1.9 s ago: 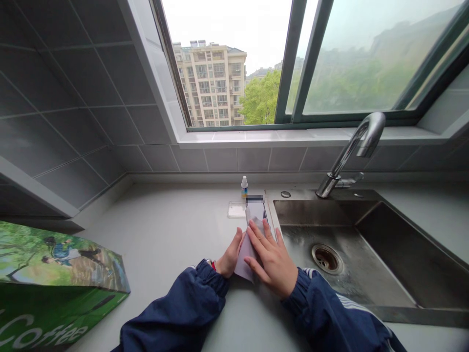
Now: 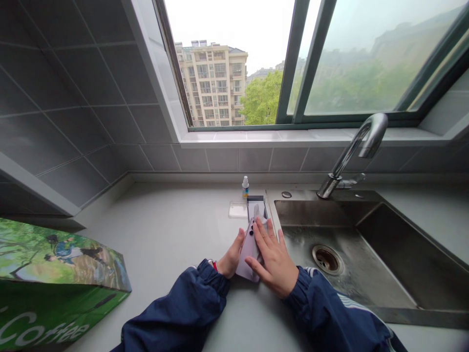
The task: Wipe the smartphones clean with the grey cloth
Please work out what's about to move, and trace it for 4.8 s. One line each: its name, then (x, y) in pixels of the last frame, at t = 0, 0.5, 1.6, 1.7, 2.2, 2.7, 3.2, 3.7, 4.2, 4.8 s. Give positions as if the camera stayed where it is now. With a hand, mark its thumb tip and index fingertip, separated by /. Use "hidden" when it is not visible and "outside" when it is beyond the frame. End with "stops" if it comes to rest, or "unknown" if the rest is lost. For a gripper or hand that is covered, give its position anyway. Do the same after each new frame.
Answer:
lilac smartphone: (251, 250) (248, 250) (250, 252) (248, 253) (250, 250) (251, 250) (248, 243) (246, 240) (248, 248) (248, 249)
grey cloth: (258, 219) (253, 226) (256, 221) (253, 222) (260, 219) (264, 221) (255, 235) (247, 239) (260, 219) (259, 221)
left hand: (244, 228)/(264, 223) (242, 226)/(264, 226) (245, 228)/(264, 224) (243, 229)/(264, 226) (239, 225)/(261, 223) (240, 227)/(261, 224) (232, 221)/(257, 223) (231, 220)/(256, 221) (238, 222)/(260, 224) (240, 223)/(260, 224)
right hand: (249, 256)/(254, 224) (245, 267)/(244, 233) (248, 258)/(249, 228) (247, 261)/(247, 230) (252, 251)/(255, 224) (254, 248)/(261, 220) (242, 278)/(239, 240) (240, 281)/(237, 242) (249, 255)/(254, 225) (248, 258)/(253, 226)

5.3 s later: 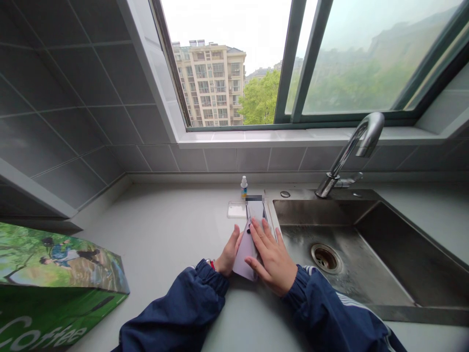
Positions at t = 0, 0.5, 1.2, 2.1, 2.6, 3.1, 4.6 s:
lilac smartphone: (247, 250) (247, 251) (247, 250) (248, 249) (249, 250) (248, 250) (244, 237)
grey cloth: (257, 221) (256, 222) (258, 223) (258, 224) (263, 222) (260, 223) (239, 245)
left hand: (239, 224)/(260, 223) (238, 224)/(260, 225) (238, 223)/(259, 224) (239, 224)/(260, 223) (239, 224)/(260, 224) (240, 224)/(261, 221) (224, 220)/(251, 220)
right hand: (248, 256)/(251, 226) (247, 257)/(249, 227) (248, 255)/(250, 226) (249, 254)/(253, 225) (252, 248)/(259, 221) (250, 253)/(256, 223) (244, 277)/(232, 255)

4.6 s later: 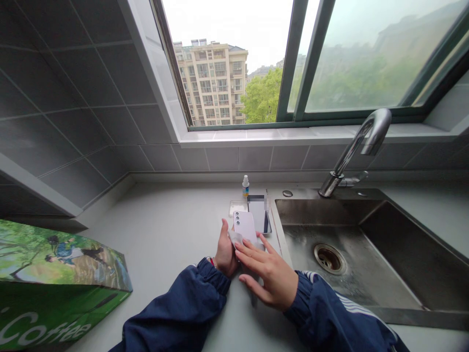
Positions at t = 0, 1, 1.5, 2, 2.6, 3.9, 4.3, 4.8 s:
lilac smartphone: (245, 237) (248, 245) (251, 257) (251, 260) (252, 257) (250, 248) (246, 242) (244, 242)
grey cloth: (240, 244) (260, 221) (259, 225) (255, 234) (260, 238) (263, 250) (257, 246) (255, 242)
left hand: (226, 219)/(252, 219) (238, 222)/(259, 220) (246, 228)/(266, 226) (249, 229)/(270, 229) (247, 230)/(267, 228) (242, 224)/(267, 229) (236, 221)/(259, 220) (232, 221)/(253, 219)
right hand: (245, 277)/(233, 254) (250, 253)/(255, 223) (253, 252)/(254, 222) (251, 254)/(249, 227) (256, 246)/(257, 220) (265, 238)/(265, 218) (257, 247)/(259, 221) (252, 255)/(250, 228)

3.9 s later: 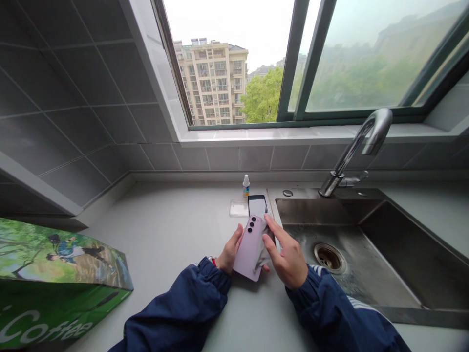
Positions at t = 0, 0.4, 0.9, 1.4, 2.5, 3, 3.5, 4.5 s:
lilac smartphone: (251, 247) (247, 242) (245, 241) (242, 235) (239, 231) (241, 234) (244, 236) (254, 248)
grey cloth: (264, 249) (258, 245) (256, 241) (251, 233) (248, 246) (252, 260) (252, 265) (251, 253)
left hand: (243, 224)/(268, 228) (237, 220)/(260, 219) (232, 220)/(253, 219) (227, 220)/(248, 216) (220, 216)/(248, 217) (227, 214)/(256, 220) (229, 217)/(258, 223) (247, 233)/(266, 225)
right hand: (266, 237)/(266, 217) (258, 246)/(259, 220) (253, 254)/(251, 227) (250, 263)/(243, 238) (255, 257)/(238, 247) (254, 261)/(243, 256) (249, 268)/(242, 259) (257, 250)/(250, 228)

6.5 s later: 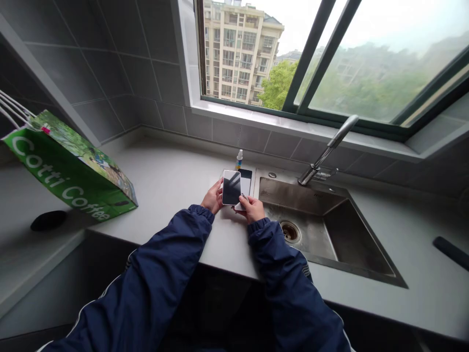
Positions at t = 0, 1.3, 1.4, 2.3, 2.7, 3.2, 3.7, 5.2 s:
lilac smartphone: (232, 188) (236, 202) (236, 202) (234, 206) (235, 200) (235, 207) (234, 204) (235, 202)
grey cloth: (239, 206) (252, 190) (252, 191) (242, 191) (229, 198) (239, 192) (245, 187) (249, 185)
left hand: (223, 181)/(228, 177) (230, 186)/(242, 186) (230, 186)/(242, 186) (231, 185)/(243, 187) (227, 182)/(241, 186) (229, 184)/(244, 189) (225, 181)/(244, 186) (225, 180)/(246, 186)
right hand: (239, 196)/(237, 198) (252, 192)/(251, 184) (251, 194)/(250, 185) (240, 202)/(236, 189) (233, 211)/(226, 200) (241, 204)/(236, 193) (246, 199)/(242, 189) (254, 195)/(252, 184)

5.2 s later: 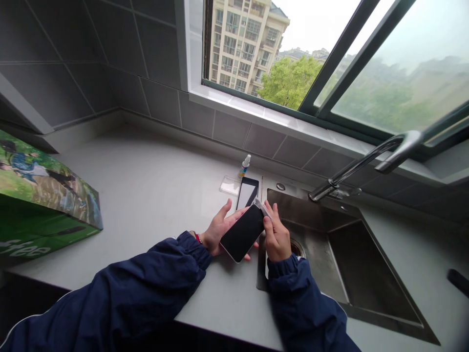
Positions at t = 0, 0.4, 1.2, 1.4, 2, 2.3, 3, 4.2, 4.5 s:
lilac smartphone: (243, 233) (242, 233) (239, 223) (236, 218) (236, 217) (235, 218) (240, 233) (243, 224) (240, 237)
grey cloth: (259, 206) (259, 207) (245, 212) (238, 225) (236, 233) (234, 235) (257, 213) (237, 222) (255, 219)
left hand: (232, 200)/(257, 208) (231, 199)/(257, 208) (224, 198)/(244, 200) (221, 196)/(242, 198) (221, 196)/(243, 197) (221, 196)/(243, 196) (232, 203)/(254, 207) (231, 200)/(252, 205) (238, 207)/(258, 212)
right hand: (266, 220)/(263, 204) (264, 220)/(261, 205) (257, 226)/(245, 221) (252, 233)/(238, 230) (246, 242)/(233, 240) (243, 246)/(229, 242) (261, 223)/(253, 212) (233, 248)/(231, 221) (254, 229)/(257, 206)

